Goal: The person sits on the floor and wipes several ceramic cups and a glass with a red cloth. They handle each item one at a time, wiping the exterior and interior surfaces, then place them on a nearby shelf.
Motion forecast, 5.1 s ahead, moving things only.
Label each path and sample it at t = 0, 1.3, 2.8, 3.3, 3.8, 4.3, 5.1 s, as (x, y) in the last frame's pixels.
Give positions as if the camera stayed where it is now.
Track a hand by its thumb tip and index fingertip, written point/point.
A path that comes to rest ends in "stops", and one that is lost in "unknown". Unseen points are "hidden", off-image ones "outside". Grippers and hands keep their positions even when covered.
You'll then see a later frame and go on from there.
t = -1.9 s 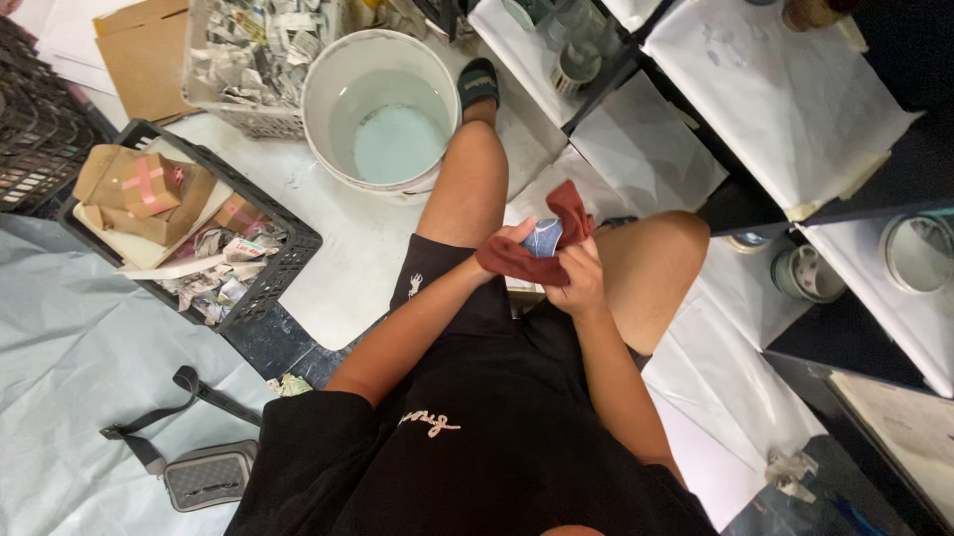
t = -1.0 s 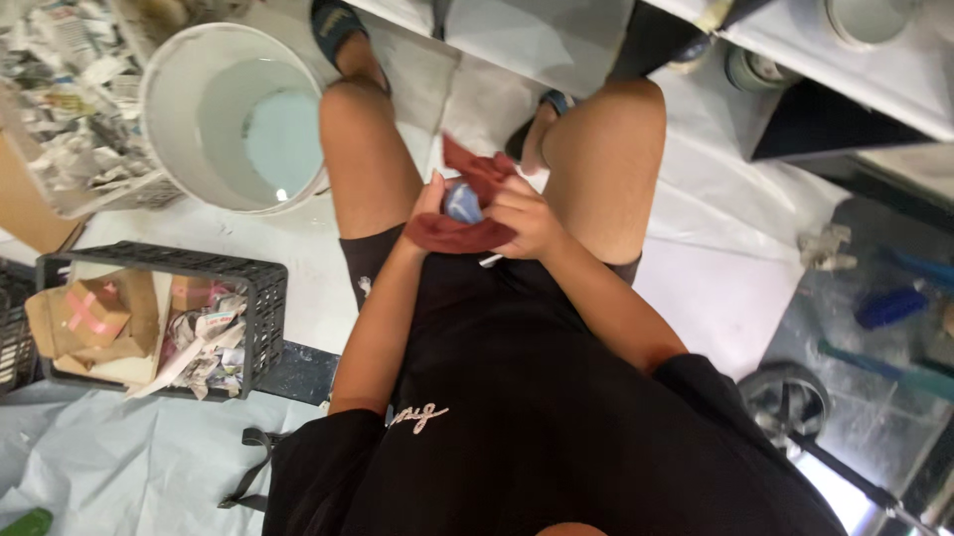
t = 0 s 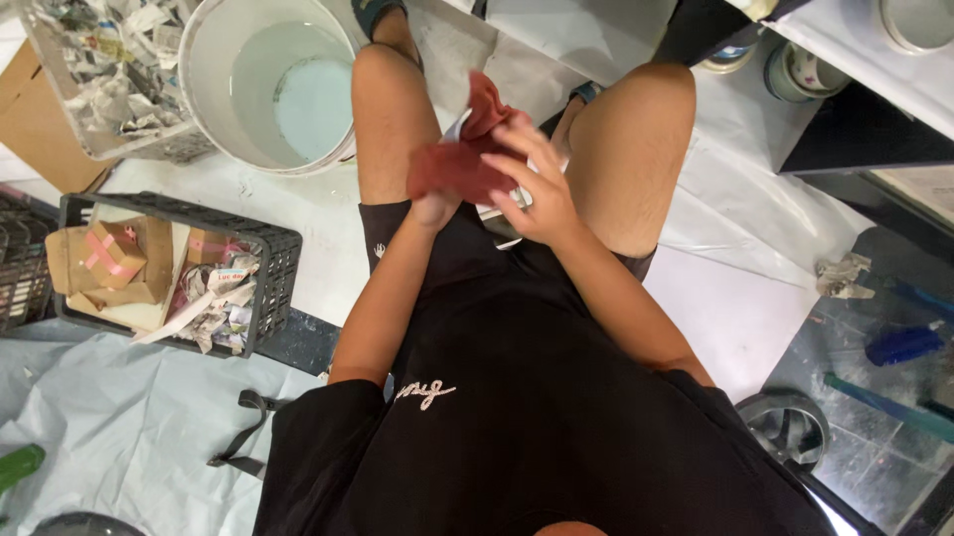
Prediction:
red cloth: (470, 156) (483, 141) (480, 167) (485, 172) (500, 125) (516, 121) (455, 168)
blue and white ceramic cup: (458, 131) (450, 161) (418, 158) (435, 164) (431, 159) (474, 169) hidden
left hand: (456, 159)/(482, 120) (450, 167)/(459, 134) (382, 182)/(430, 130) (407, 183)/(454, 143) (399, 180)/(455, 145) (448, 185)/(481, 164) (470, 165)/(480, 147)
right hand: (495, 198)/(493, 157) (480, 201)/(474, 176) (495, 182)/(501, 139) (496, 168)/(500, 152) (528, 146)/(520, 148) (566, 92)/(551, 112) (471, 221)/(468, 205)

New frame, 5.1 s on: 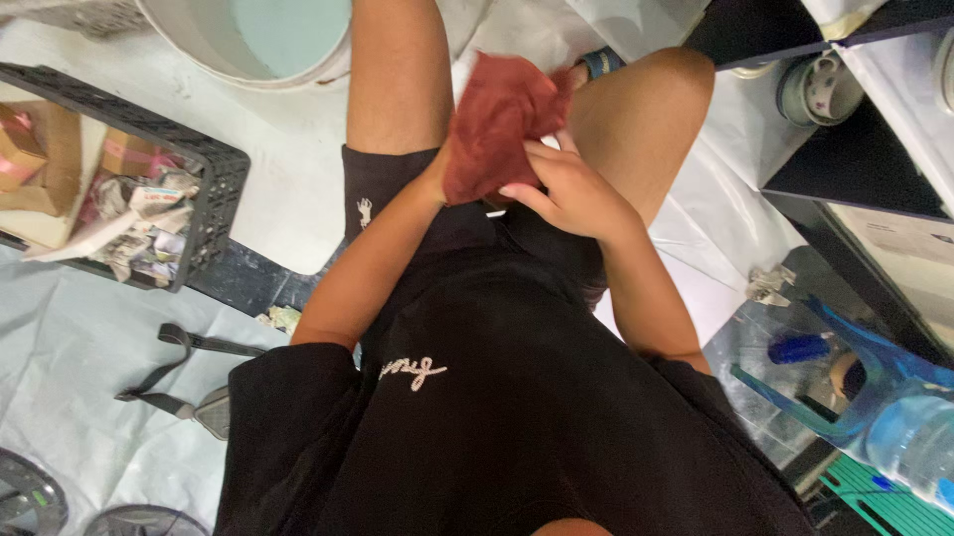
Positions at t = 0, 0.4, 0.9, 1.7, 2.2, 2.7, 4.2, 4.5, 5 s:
red cloth: (501, 127) (521, 158) (526, 149) (534, 122) (526, 132) (533, 134) (575, 201) (625, 171) (636, 224)
blue and white ceramic cup: hidden hidden hidden hidden hidden hidden (549, 237) (606, 256) (604, 246)
left hand: (523, 129)/(535, 109) (549, 161)/(556, 140) (544, 156)/(553, 97) (491, 115)/(518, 126) (493, 121)/(515, 137) (510, 165)/(525, 100) (569, 229)/(579, 180) (588, 293)/(578, 254) (662, 167)/(601, 219)
right hand: (508, 191)/(505, 171) (532, 181)/(528, 182) (565, 150)/(546, 139) (523, 175)/(536, 157) (526, 182)/(533, 166) (528, 175)/(534, 161) (620, 193)/(586, 195) (662, 171)/(649, 162) (610, 283)/(607, 259)

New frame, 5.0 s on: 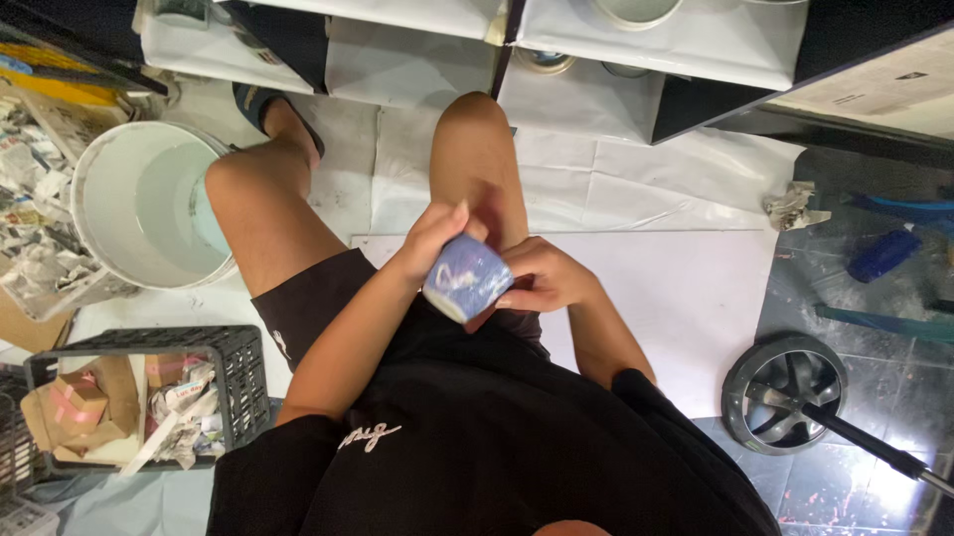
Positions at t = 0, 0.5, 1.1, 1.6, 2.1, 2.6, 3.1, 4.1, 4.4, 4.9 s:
red cloth: (492, 246) (577, 139) (569, 98) (577, 87) (515, 146) (448, 228) (460, 164) (238, 291) (233, 290) (257, 184)
blue and white ceramic cup: (468, 277) (584, 94) hidden hidden hidden hidden hidden hidden hidden hidden
small brown glazed cup: hidden hidden hidden outside outside outside outside (103, 265) (99, 277) (82, 288)
left hand: (466, 198)/(459, 258) (485, 220)/(474, 180) (493, 229)/(489, 198) (489, 223)/(484, 193) (439, 28)/outside outside (392, 42)/(305, 30) (120, 270)/(154, 249) (122, 280)/(155, 261) (235, 261)/(230, 213)
right hand: (498, 302)/(487, 285) (587, 115)/(598, 111) (565, 33)/(575, 15) (595, 50)/(608, 24) (598, 134)/(575, 118) (519, 194)/(453, 170) (525, 147)/(500, 112) (268, 272)/(266, 271) (251, 264)/(256, 266) (309, 209)/(309, 188)

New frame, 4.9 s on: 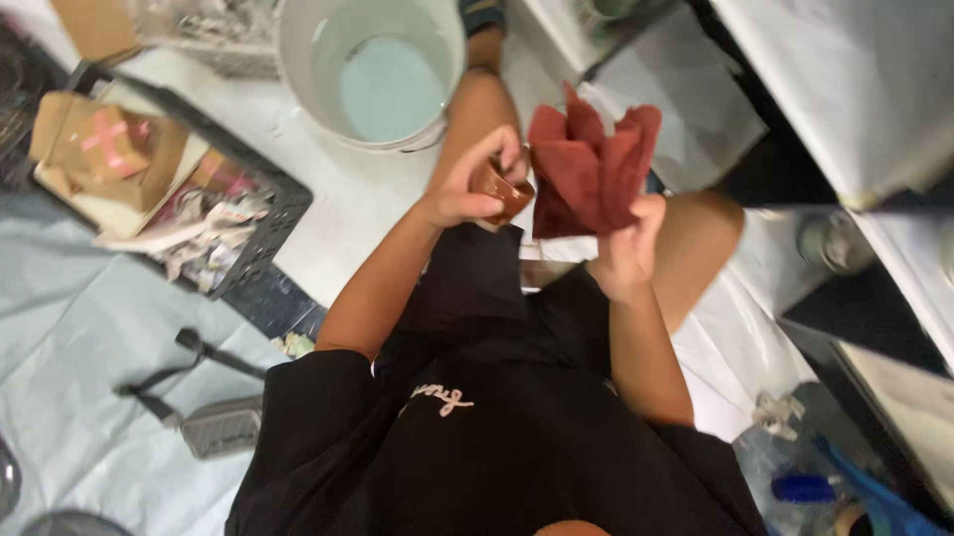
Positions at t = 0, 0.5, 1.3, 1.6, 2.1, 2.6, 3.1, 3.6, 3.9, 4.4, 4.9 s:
red cloth: (590, 168) (588, 199) (606, 177) (660, 173) (582, 178) (605, 173) (617, 202) (557, 191) (559, 205) (554, 214) (594, 196)
small brown glazed cup: (502, 194) (578, 230) (587, 195) (575, 188) (563, 202) (606, 198) (588, 189) hidden hidden hidden hidden
left hand: (493, 200)/(511, 152) (558, 181)/(581, 171) (529, 156)/(564, 192) (527, 154)/(561, 188) (549, 183)/(555, 165) (582, 221)/(583, 169) (566, 192)/(562, 167) (569, 232)/(575, 190) (573, 242)/(580, 198) (577, 240)/(588, 198) (556, 221)/(561, 161)
right hand: (624, 231)/(630, 209) (555, 242)/(584, 206) (599, 214)/(615, 205) (635, 213)/(668, 217) (557, 230)/(559, 212) (595, 220)/(579, 203) (642, 196)/(637, 177) (592, 258)/(568, 233) (553, 238)/(588, 175) (599, 209)/(573, 193) (605, 209)/(625, 176)

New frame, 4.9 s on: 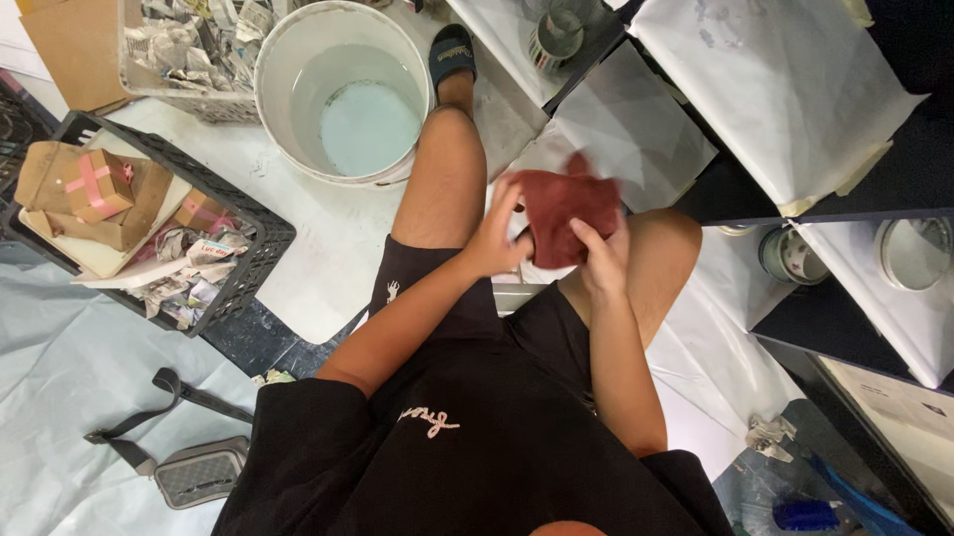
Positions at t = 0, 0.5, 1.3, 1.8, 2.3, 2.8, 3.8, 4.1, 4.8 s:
red cloth: (566, 213) (554, 215) (541, 225) (517, 207) (542, 210) (543, 218) (538, 220) (537, 232) (543, 213)
left hand: (530, 235)/(532, 177) (537, 247)/(551, 187) (530, 218)/(540, 187) (485, 177)/(521, 179) (532, 201)/(541, 184) (530, 190)/(537, 206) (536, 202)/(544, 192) (544, 227)/(551, 210) (523, 183)/(543, 201)
right hand: (577, 224)/(595, 194) (530, 245)/(569, 197) (542, 244)/(554, 214) (515, 234)/(527, 196) (541, 231)/(555, 207) (531, 243)/(545, 218) (537, 241)/(542, 228) (528, 241)/(548, 232) (528, 240)/(551, 215)

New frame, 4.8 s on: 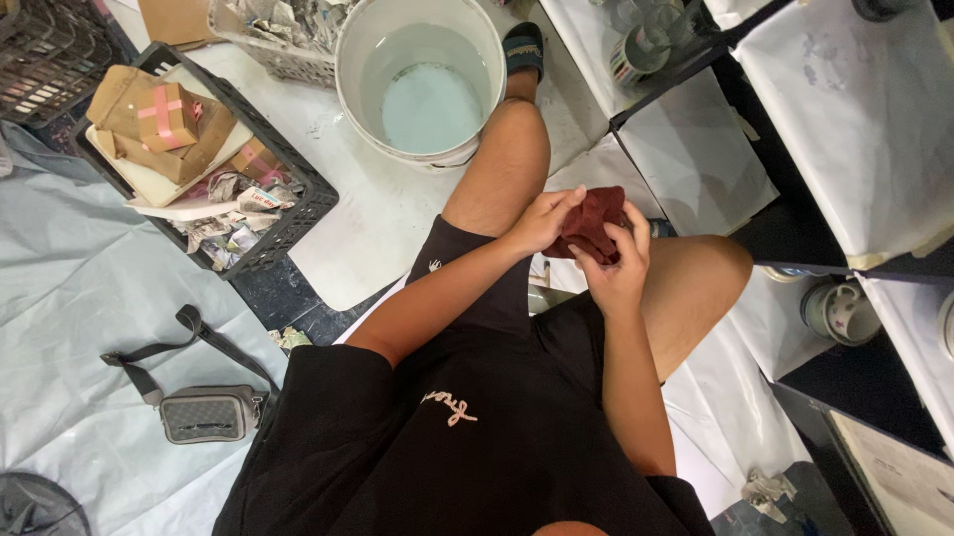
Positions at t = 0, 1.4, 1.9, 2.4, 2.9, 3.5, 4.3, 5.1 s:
red cloth: (592, 223) (594, 216) (590, 222) (563, 203) (577, 216) (581, 213) (581, 212) (569, 212)
left hand: (577, 191)/(591, 213) (585, 211)/(593, 198) (589, 226)/(601, 197) (545, 183)/(561, 181) (561, 188)/(577, 188) (566, 190)/(587, 184) (570, 190)/(581, 190) (554, 180)/(566, 194)
right hand: (572, 247)/(602, 226) (580, 235)/(631, 197) (583, 235)/(596, 218) (555, 233)/(578, 202) (563, 234)/(581, 216) (593, 217)/(596, 205) (566, 236)/(593, 214) (564, 237)/(580, 218)

